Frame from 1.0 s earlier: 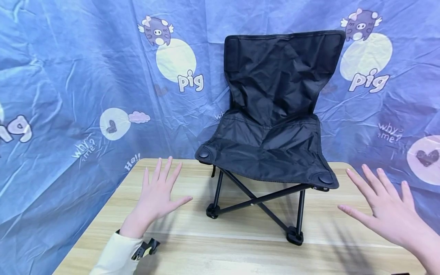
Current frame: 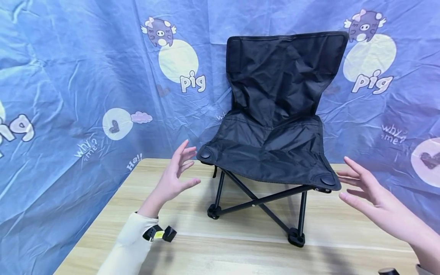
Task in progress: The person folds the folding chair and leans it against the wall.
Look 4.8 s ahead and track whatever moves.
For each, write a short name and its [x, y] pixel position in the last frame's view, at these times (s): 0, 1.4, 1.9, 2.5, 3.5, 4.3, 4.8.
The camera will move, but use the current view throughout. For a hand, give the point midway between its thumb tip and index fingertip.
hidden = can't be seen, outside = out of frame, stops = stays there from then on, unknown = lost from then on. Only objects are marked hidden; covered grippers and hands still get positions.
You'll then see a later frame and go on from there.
left hand: [198, 160] [205, 154] [208, 154] [209, 154] [210, 151] [213, 147] [216, 146]
right hand: [351, 180] [335, 186] [335, 186] [335, 185] [332, 175] [329, 169] [327, 166]

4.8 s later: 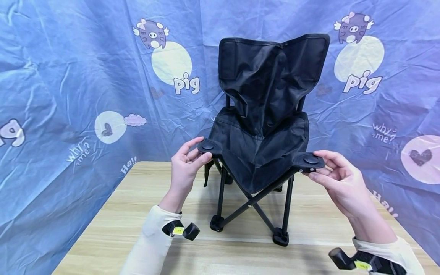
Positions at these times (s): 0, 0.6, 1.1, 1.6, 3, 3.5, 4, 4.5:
left hand: [210, 147] [213, 145] [215, 144] [217, 143] [228, 140] [233, 142] [238, 143] [242, 143]
right hand: [320, 165] [316, 161] [314, 159] [310, 157] [297, 152] [296, 154] [293, 154] [292, 152]

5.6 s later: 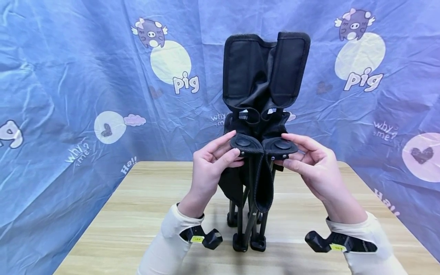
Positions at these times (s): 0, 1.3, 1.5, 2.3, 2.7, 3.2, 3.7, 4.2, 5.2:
left hand: [240, 142] [208, 173] [207, 186] [223, 219] [230, 230] [240, 242] [244, 247] [245, 246] [245, 241]
right hand: [289, 149] [299, 184] [295, 193] [287, 222] [280, 234] [272, 239] [264, 246] [264, 246] [263, 240]

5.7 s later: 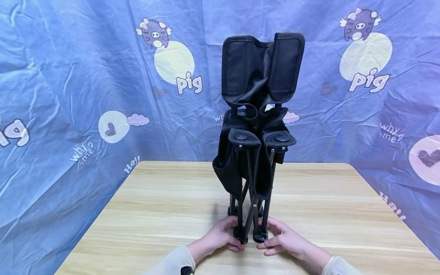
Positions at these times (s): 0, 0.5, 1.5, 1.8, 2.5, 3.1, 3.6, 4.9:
black folding camping chair: [256, 135] [256, 133] [255, 128] [254, 127] [253, 125] [253, 123] [252, 121] [251, 117]
left hand: [247, 236] [247, 231] [245, 223] [245, 219] [245, 214] [245, 208] [244, 204] [243, 196]
right hand: [265, 236] [264, 232] [264, 224] [264, 222] [263, 216] [262, 210] [262, 206] [260, 197]

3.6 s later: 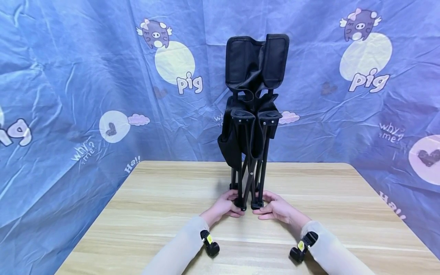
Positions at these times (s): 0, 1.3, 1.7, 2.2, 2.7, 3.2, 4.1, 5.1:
black folding camping chair: [252, 121] [251, 117] [250, 116] [249, 114] [249, 113] [248, 112] stops
left hand: [244, 204] [244, 195] [243, 192] [242, 189] [241, 187] [240, 184] [240, 182] [239, 181]
right hand: [262, 206] [261, 197] [260, 193] [260, 190] [258, 188] [259, 185] stops

